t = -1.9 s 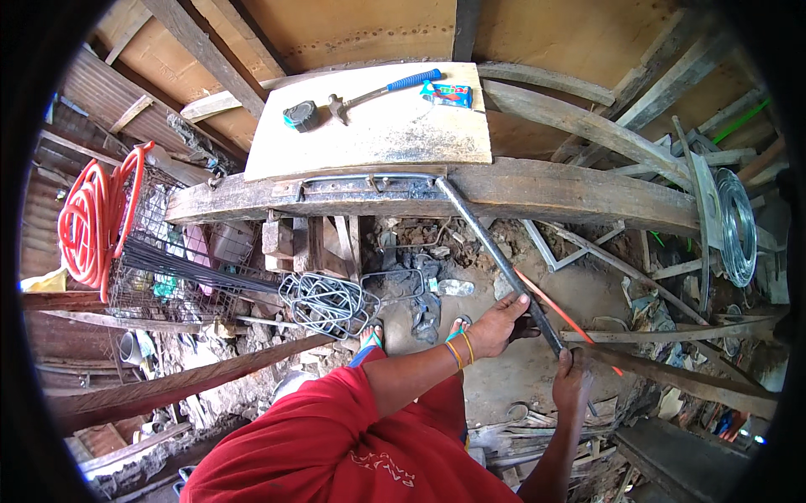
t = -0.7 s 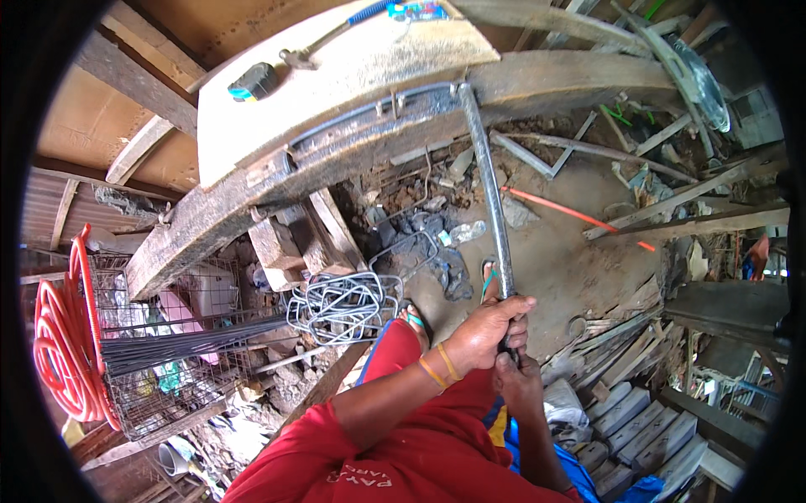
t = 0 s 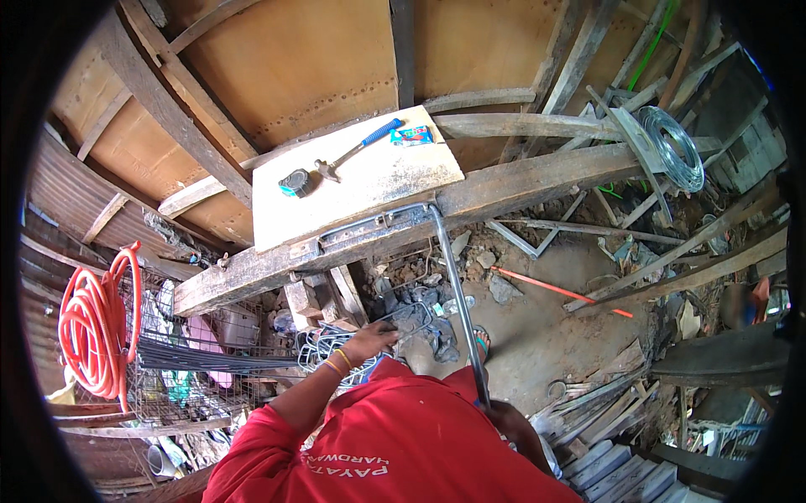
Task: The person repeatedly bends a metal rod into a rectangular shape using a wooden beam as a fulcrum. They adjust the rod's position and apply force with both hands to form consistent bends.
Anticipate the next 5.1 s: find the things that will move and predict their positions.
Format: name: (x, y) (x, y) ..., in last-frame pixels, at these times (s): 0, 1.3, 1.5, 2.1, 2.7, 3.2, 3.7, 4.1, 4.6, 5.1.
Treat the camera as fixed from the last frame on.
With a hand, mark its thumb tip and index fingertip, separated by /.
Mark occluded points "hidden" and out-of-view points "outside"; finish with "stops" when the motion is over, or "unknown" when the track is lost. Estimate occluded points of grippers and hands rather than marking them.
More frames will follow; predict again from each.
bent steel rebar rod: (371, 219) (315, 192) (316, 194) (365, 249) (390, 264) stops
long dark metal pipe: (463, 314) (403, 288) (450, 264) (475, 185) (508, 192) (510, 197) (505, 197) (506, 196) (509, 190) (505, 254)
left hand: (399, 333)/(396, 331) (325, 213)/(323, 214) (309, 229)/(305, 234) (367, 310)/(381, 325) (398, 306)/(411, 317) (392, 308)/(403, 319) (391, 307)/(404, 319) (391, 307)/(404, 317) (392, 293)/(404, 309) (397, 292)/(407, 309)
right hand: (482, 406)/(477, 411) (460, 429)/(478, 422) (507, 384)/(524, 382) (564, 196)/(573, 185) (570, 179)/(574, 167) (564, 188)/(570, 175) (559, 189)/(567, 177) (557, 190)/(566, 176) (573, 205)/(578, 192) (549, 307)/(567, 307)

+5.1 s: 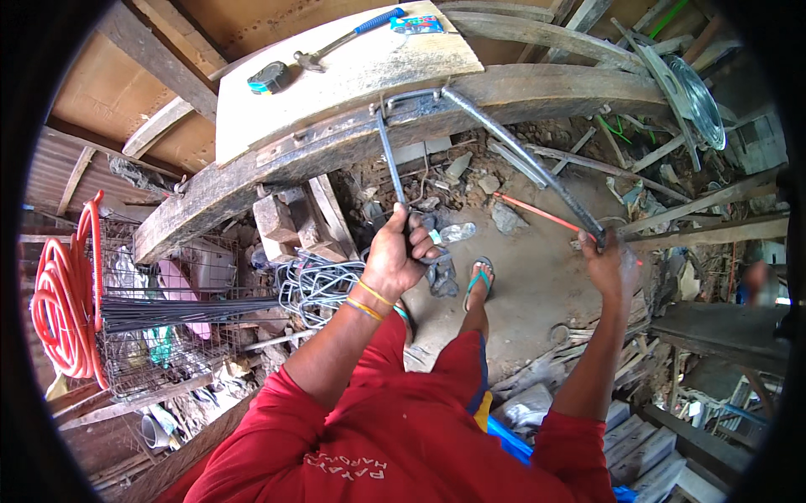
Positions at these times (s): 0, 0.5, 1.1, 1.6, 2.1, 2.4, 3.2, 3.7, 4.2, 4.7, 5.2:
bent steel rebar rod: (390, 161) (389, 167) (388, 191) (387, 189) (401, 185) (392, 181) (331, 91) (389, 214) (380, 185) (388, 185) (387, 190)
long dark metal pipe: (535, 163) (526, 166) (519, 167) (511, 160) (470, 181) (464, 187) (487, 156) (515, 139) (525, 94) (528, 98) (535, 85)
left hand: (398, 201)/(411, 224) (393, 214)/(410, 232) (400, 255)/(422, 259) (581, 194)/(584, 217) (497, 281)/(479, 282) (501, 282)/(500, 276) (354, 141)/(380, 123) (285, 175)/(289, 189) (282, 181)/(288, 184) (283, 179)/(294, 181) (283, 179)/(297, 183)
right hand: (589, 234)/(607, 236) (593, 236)/(602, 241) (588, 243)/(597, 254) (586, 245)/(590, 262) (477, 312)/(470, 324) (490, 292)/(481, 304) (516, 291)/(518, 287) (588, 155)/(593, 144) (593, 91)/(594, 77) (581, 92)/(588, 82) (504, 130)/(501, 135)

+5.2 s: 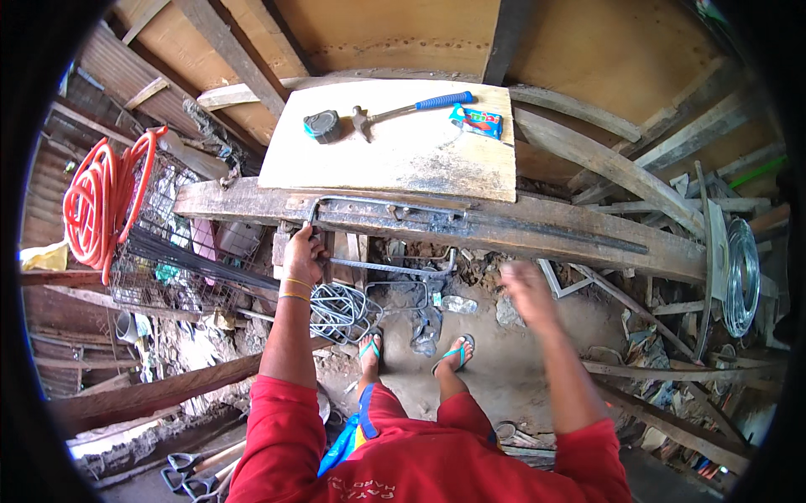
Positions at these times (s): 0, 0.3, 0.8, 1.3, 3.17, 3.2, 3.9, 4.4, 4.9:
bent steel rebar rod: (388, 268) (378, 267) (379, 274) (379, 275) (383, 279) (383, 280) (395, 249) (374, 267) (375, 270)
long dark metal pipe: (563, 231) (563, 231) (563, 231) (563, 231) (552, 237) (554, 237) (503, 313) (513, 302) (512, 307)
left hand: (307, 222)/(316, 231) (307, 221)/(310, 234) (307, 221)/(312, 232) (311, 223)/(317, 233) (305, 223)/(310, 230) (305, 223)/(310, 230) (313, 206)/(318, 213) (485, 335)/(493, 331) (556, 344)/(548, 368)
right hand: (503, 270)/(502, 269) (453, 238)/(447, 257) (449, 258)/(442, 276) (438, 254)/(438, 262) (619, 240)/(626, 244) (619, 237)/(626, 243) (540, 381)/(550, 388) (548, 383)/(556, 387) (538, 396)/(542, 390)

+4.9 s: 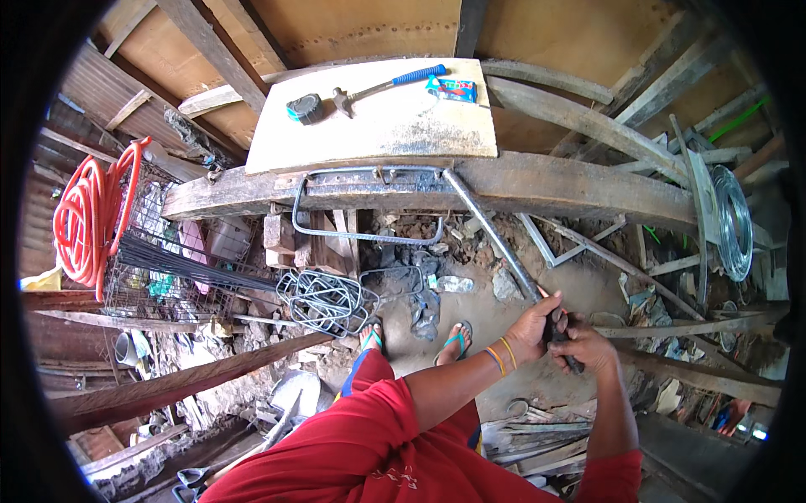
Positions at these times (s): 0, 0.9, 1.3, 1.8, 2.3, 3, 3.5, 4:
bent steel rebar rod: (368, 236) (357, 237) (359, 235) (366, 206) (339, 262) (455, 237) (450, 242) (448, 246)
long dark metal pipe: (509, 255) (437, 271) (438, 323) (451, 349) (523, 298) (567, 177) (579, 230) (567, 212)
left hand: (559, 289)/(555, 315) (443, 343)/(437, 356) (294, 227)/(300, 239) (296, 179)/(302, 183) (201, 220)/(233, 198) (378, 279)/(387, 291) (374, 281)/(382, 293) (373, 282)/(378, 296)
right hand: (550, 347)/(553, 342) (411, 366)/(410, 374) (414, 424)/(418, 426) (439, 455)/(431, 421) (524, 419)/(529, 418) (628, 196)/(635, 179) (629, 287)/(636, 287) (628, 242)/(635, 235)

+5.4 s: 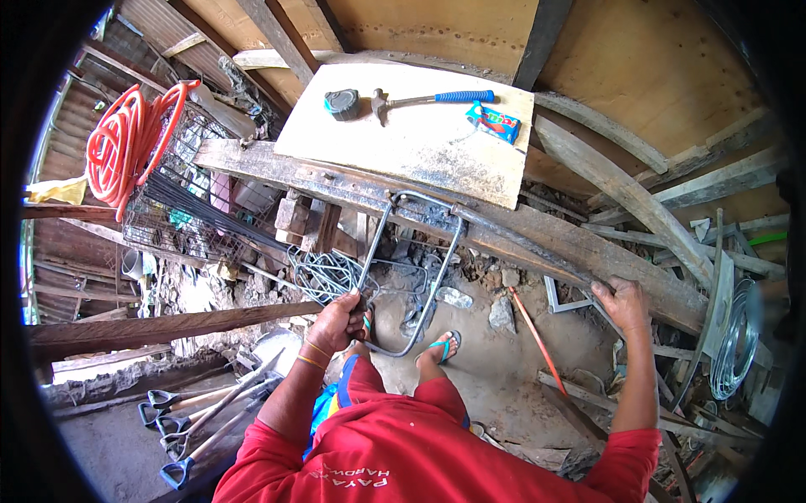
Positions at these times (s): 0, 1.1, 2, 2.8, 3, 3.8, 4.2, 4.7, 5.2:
bent steel rebar rod: (440, 279) (439, 289) (443, 288) (442, 288) (443, 287) (443, 288) (434, 300) (435, 289) (439, 283)
long dark metal pipe: (535, 249) (555, 247) (507, 298) (500, 301) (501, 303) (496, 296) (416, 304) (427, 327) (514, 368)
left hand: (356, 290)/(355, 307) (363, 283)/(364, 301) (364, 290)/(365, 305) (364, 290)/(366, 305) (363, 290)/(369, 304) (522, 367)/(513, 383) (386, 375)/(375, 376) (368, 353)/(373, 340) (427, 342)/(413, 327)
right hand: (595, 285)/(612, 291) (602, 315)/(619, 303) (525, 387)/(536, 390) (514, 388)/(524, 393) (506, 394)/(514, 398) (508, 404)/(509, 400) (354, 379)/(356, 377) (375, 431)/(379, 437) (471, 433)/(473, 442)

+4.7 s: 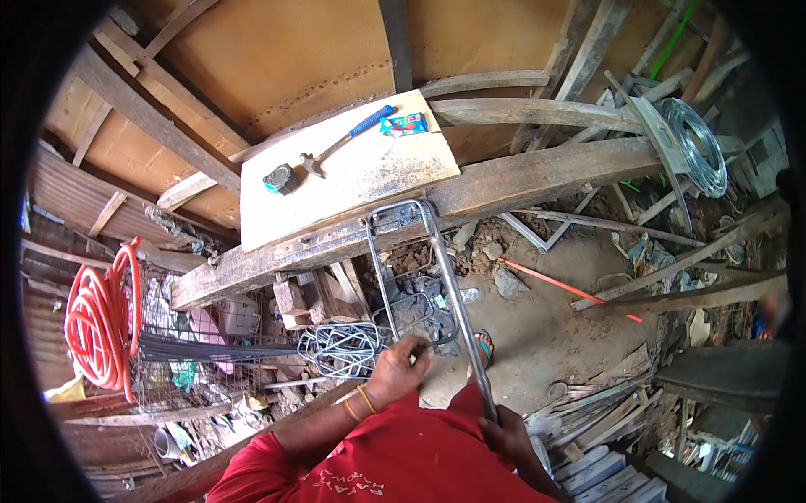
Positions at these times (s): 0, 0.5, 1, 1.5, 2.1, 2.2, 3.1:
bent steel rebar rod: (443, 274) (443, 263) (438, 241) (419, 260) (493, 175) (516, 163) (499, 178)
long dark metal pipe: (458, 308) (548, 291) (451, 277) (488, 258) (600, 150) (686, 119) (559, 137)
left hand: (428, 357)/(424, 345) (467, 315)/(448, 313) (453, 276)/(431, 272) (453, 315)/(437, 311) (451, 229)/(443, 246) (482, 185)/(472, 206) (474, 195)/(469, 196)
right hand: (481, 421)/(488, 427) (557, 366)/(564, 373) (538, 326)/(550, 319) (550, 314)/(558, 314) (626, 268)/(616, 288) (681, 246)/(654, 265) (608, 203)/(604, 240)

